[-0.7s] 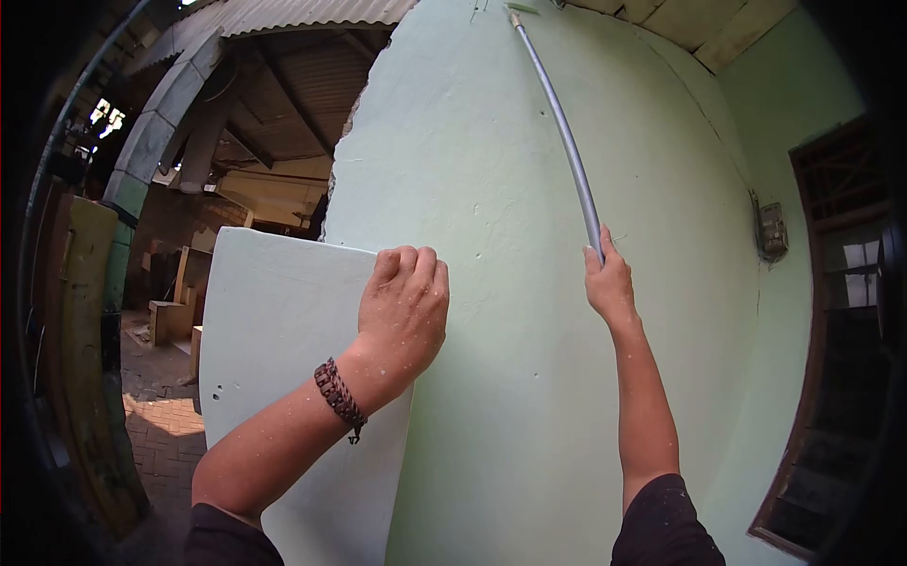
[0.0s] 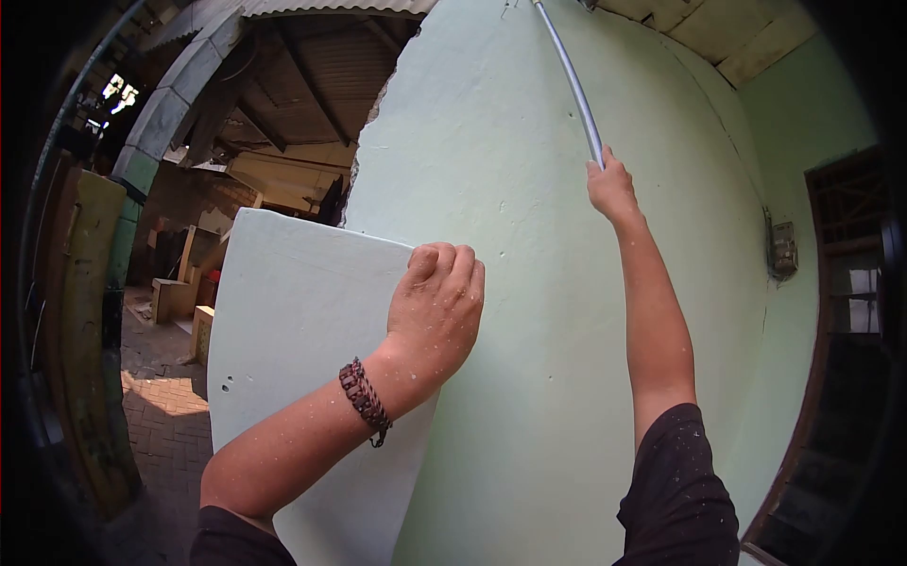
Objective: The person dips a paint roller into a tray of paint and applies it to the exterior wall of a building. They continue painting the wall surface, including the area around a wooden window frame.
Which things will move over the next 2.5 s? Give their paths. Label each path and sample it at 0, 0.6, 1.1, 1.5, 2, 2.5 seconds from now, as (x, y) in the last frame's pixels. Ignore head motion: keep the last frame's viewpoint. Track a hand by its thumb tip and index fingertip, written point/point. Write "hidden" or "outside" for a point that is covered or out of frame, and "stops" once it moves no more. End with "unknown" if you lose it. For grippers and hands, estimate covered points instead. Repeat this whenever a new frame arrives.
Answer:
paint roller on a long gray pole: (575, 85) (669, 231) (740, 298) (724, 244) (637, 188) (605, 75)
left hand: (452, 296)/(454, 282) (482, 304)/(489, 270) (772, 414)/(740, 433) (639, 307)/(623, 287) (476, 266)/(450, 271) (464, 273)/(437, 276)
right hand: (594, 164)/(608, 147) (671, 434)/(657, 430) outside/(659, 564) (710, 424)/(719, 388) (643, 297)/(648, 275) (624, 119)/(628, 110)

